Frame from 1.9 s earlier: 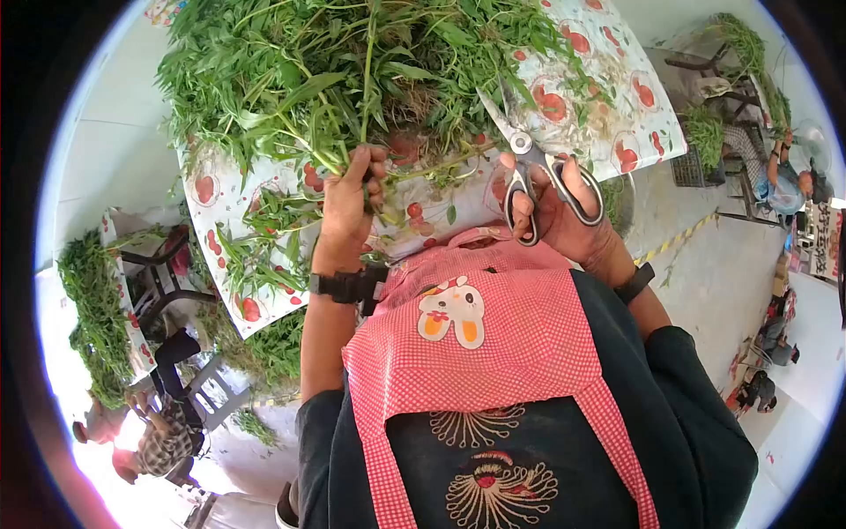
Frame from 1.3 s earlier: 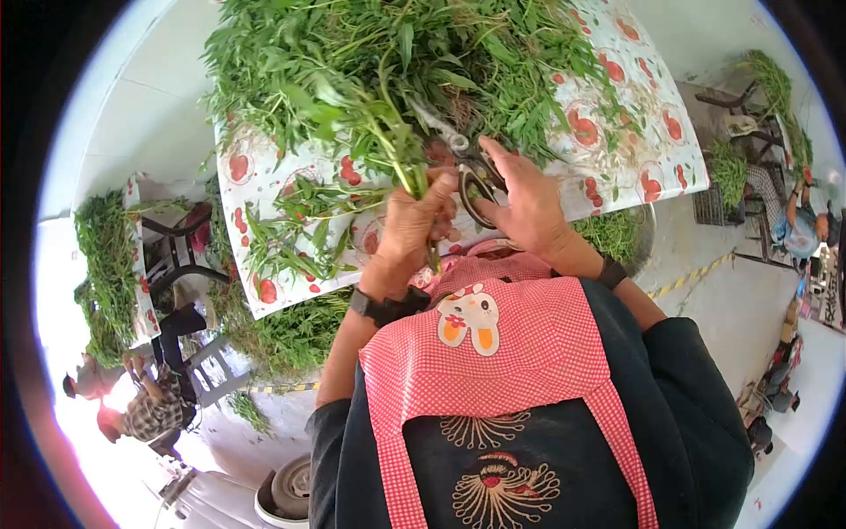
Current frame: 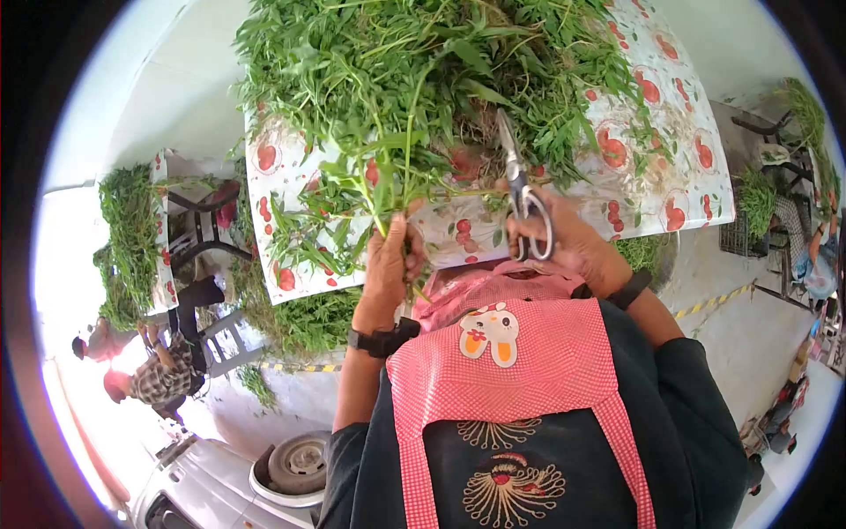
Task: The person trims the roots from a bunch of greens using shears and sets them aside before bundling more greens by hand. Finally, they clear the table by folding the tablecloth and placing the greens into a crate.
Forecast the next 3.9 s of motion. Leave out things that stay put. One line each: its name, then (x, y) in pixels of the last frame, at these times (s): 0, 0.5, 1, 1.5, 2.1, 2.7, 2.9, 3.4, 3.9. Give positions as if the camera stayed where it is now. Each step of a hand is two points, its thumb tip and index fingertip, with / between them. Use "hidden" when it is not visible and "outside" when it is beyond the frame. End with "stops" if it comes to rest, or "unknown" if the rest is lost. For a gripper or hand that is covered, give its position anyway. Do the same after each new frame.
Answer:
metal shears with black and grey handles: (520, 188) (494, 202) (468, 198) (537, 239) (513, 235) (494, 216) (485, 221) (478, 228) (488, 232)
small bunch of leafy greens: (383, 192) (377, 230) (373, 231) (342, 247) (344, 229) (361, 187) (357, 185) (358, 190) (371, 161)
left hand: (403, 216)/(418, 208) (404, 257)/(416, 253) (384, 243)/(410, 237) (364, 265)/(376, 258) (369, 204)/(385, 208) (392, 167)/(400, 170) (405, 174)/(411, 176) (405, 176)/(409, 175) (413, 175)/(415, 173)
right hand: (519, 232)/(498, 187) (492, 218)/(480, 209) (466, 218)/(459, 194) (537, 260)/(528, 230) (508, 258)/(511, 227) (497, 239)/(504, 209) (485, 244)/(493, 212) (480, 243)/(481, 217) (493, 248)/(491, 225)

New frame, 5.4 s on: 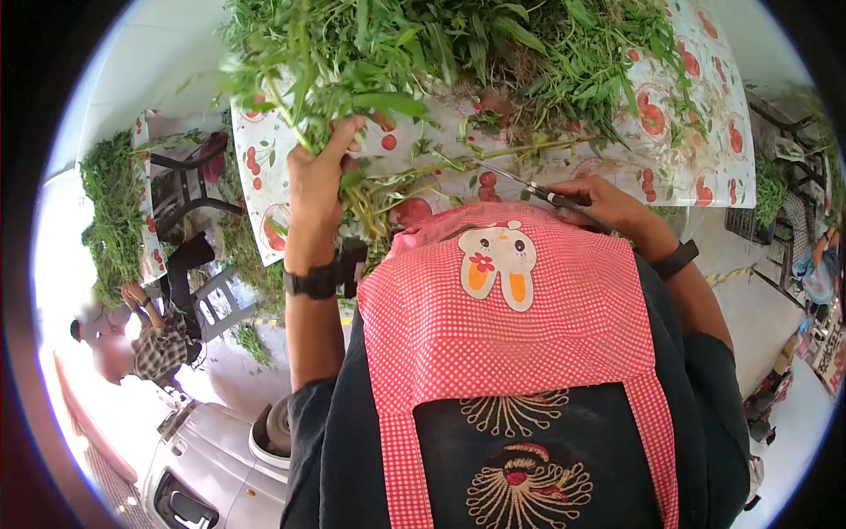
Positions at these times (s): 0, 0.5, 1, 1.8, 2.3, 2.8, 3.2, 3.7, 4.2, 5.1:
metal shears with black and grey handles: (545, 194) (549, 200) (537, 197) (599, 215) (618, 216) (604, 211) (603, 187) (601, 193) (598, 205) (612, 205)
small bunch of leafy greens: (317, 112) (324, 234) (364, 202) (381, 199) (393, 184) (398, 176) (400, 164) (414, 161) (418, 179) (426, 185)
long bare stalk with root end: (496, 156) (496, 156) (504, 161) (528, 162) (545, 145) (552, 157) (572, 141) (576, 142) (568, 157) (565, 148)
left hand: (350, 124)/(357, 122) (357, 219)/(371, 231) (412, 179)/(425, 182) (426, 185)/(436, 178) (440, 157)/(448, 152) (451, 158)/(457, 148) (461, 147)/(470, 138) (464, 148)/(473, 139) (464, 165)/(474, 156) (463, 169)/(475, 160)
right hand: (556, 217)/(538, 190) (561, 212)/(550, 216) (548, 197)/(558, 218) (607, 224)/(609, 239) (629, 227)/(615, 235) (622, 218)/(590, 226) (621, 191)/(589, 205) (603, 210)/(580, 195) (601, 225)/(590, 235) (616, 205)/(606, 230)

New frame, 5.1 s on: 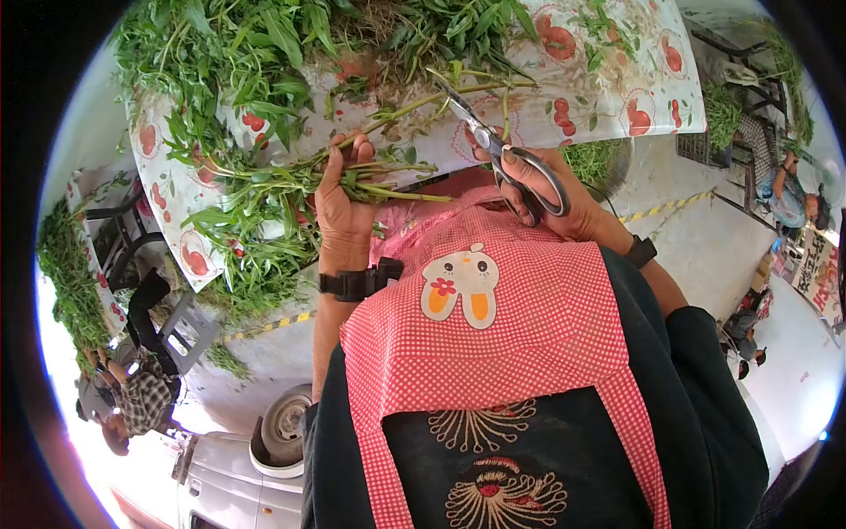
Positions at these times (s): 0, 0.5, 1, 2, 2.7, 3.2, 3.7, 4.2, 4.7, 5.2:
metal shears with black and grey handles: (502, 151) (490, 126) (480, 142) (482, 158) (448, 132) (442, 132) (440, 137) (522, 157) (574, 78) (578, 92)
small bunch of leafy greens: (293, 181) (295, 170) (290, 165) (277, 150) (310, 116) (339, 100) (347, 102) (210, 156) (190, 205) (244, 186)
long bare stalk with root end: (439, 97) (448, 95) (437, 102) (437, 99) (474, 70) (474, 70) (474, 70) (474, 70) (474, 70) (500, 107)
left hand: (329, 152)/(341, 138) (346, 148)/(358, 139) (331, 142)/(344, 130) (325, 128)/(340, 119) (403, 137)/(412, 141) (434, 159)/(438, 159) (437, 157)/(441, 161) (242, 148)/(299, 174) (232, 186)/(255, 175) (259, 180)/(278, 171)
right hand: (505, 151)/(502, 182) (496, 117)/(466, 140) (481, 164)/(470, 173) (482, 169)/(471, 192) (426, 146)/(437, 115) (432, 149)/(441, 120) (433, 148)/(438, 120) (497, 170)/(514, 142) (544, 105)/(546, 75) (519, 120)/(524, 98)

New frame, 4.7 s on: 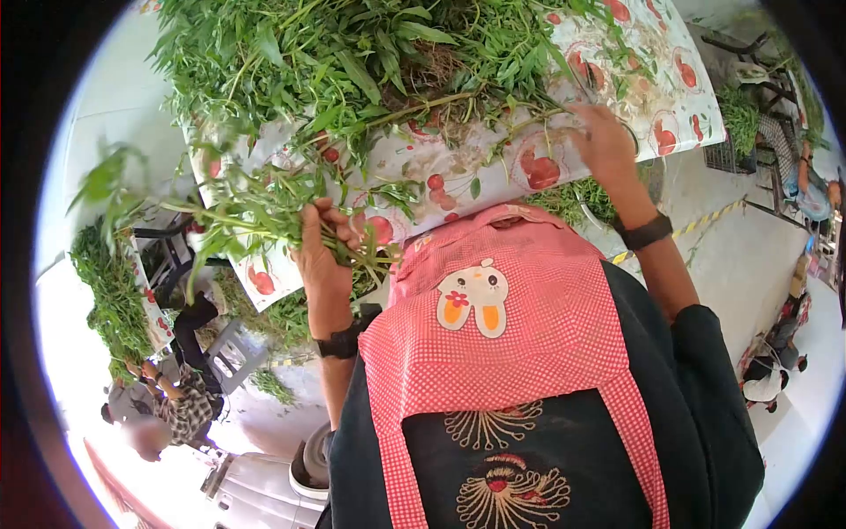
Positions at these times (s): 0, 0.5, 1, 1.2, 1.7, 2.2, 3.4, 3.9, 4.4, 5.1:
small bunch of leafy greens: (264, 222) (311, 211) (320, 202) (312, 206) (283, 249) (245, 257) (328, 183) (327, 189) (341, 186) (348, 187)
long thick leafy stem: (403, 112) (403, 112) (403, 112) (403, 112) (375, 138) (335, 102) (403, 110) stops
left hand: (304, 208)/(325, 201) (325, 207)/(343, 199) (348, 185)/(356, 183) (352, 189)/(358, 182) (309, 249)/(320, 240) (264, 250)/(294, 261) (358, 182)/(384, 171) (356, 190)/(381, 180) (359, 191)/(383, 182) (366, 190)/(388, 188)
right hand: (573, 133)/(572, 107) (552, 149)/(554, 130) (705, 203)/(712, 203) (639, 140)/(642, 124) (454, 116)/(452, 108) (426, 146)/(432, 119) (397, 202)/(398, 204) (398, 204)/(401, 209) (401, 212)/(411, 203) (416, 241)/(429, 236)

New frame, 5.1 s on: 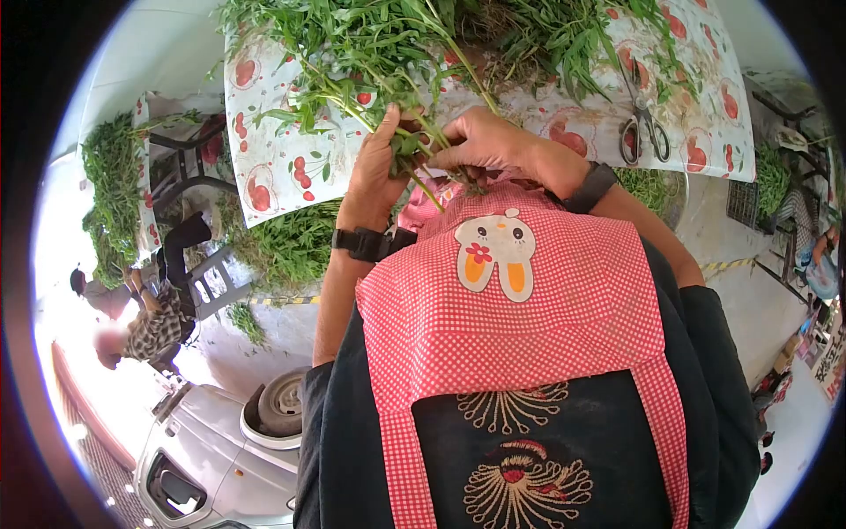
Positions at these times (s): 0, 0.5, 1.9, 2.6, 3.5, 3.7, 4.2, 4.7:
small bunch of leafy greens: (377, 101) (384, 97) (390, 98) (388, 90) (377, 86) (364, 96) (357, 88) (363, 87)
left hand: (393, 110)/(416, 114) (390, 113)/(407, 114) (389, 153)/(420, 149) (399, 100)/(427, 106) (410, 98)/(429, 100) (387, 90)/(401, 90) (399, 83)/(404, 89) (412, 90)/(417, 89)
right hand: (431, 167)/(445, 169) (465, 145)/(461, 140) (453, 140)/(453, 142) (452, 154)/(452, 155) (455, 163)/(462, 163) (478, 167)/(490, 165) (662, 170)/(650, 164) (485, 187)/(479, 182)

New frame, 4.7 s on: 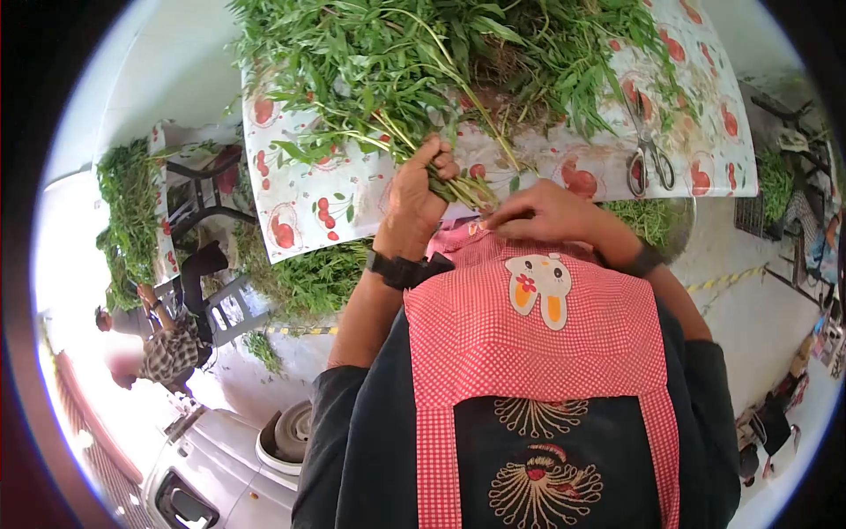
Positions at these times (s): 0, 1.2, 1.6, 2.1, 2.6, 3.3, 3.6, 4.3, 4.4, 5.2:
metal shears with black and grey handles: (646, 145) (646, 145) (646, 145) (646, 145) (646, 145) (642, 147) (624, 161) (598, 150) (603, 142) (623, 147)
small bunch of leafy greens: (386, 136) (310, 155) (336, 184) (349, 185) (323, 197) (336, 194) (329, 203) (323, 194) (322, 190) (314, 187)
left hand: (433, 139)/(437, 138) (383, 202)/(384, 206) (389, 214)/(385, 217) (387, 232)/(411, 229) (358, 245)/(370, 249) (356, 241)/(374, 241) (345, 251)/(366, 248) (331, 245)/(347, 244) (328, 243)/(345, 248) (324, 231)/(329, 232)
right hand: (504, 233)/(498, 228) (520, 166)/(516, 173) (516, 165)/(513, 170) (527, 169)/(523, 172) (681, 136)/(676, 130) (644, 176)/(654, 141) (649, 171)/(651, 145) (589, 155)/(604, 136) (598, 152)/(609, 125) (616, 168)/(634, 134)

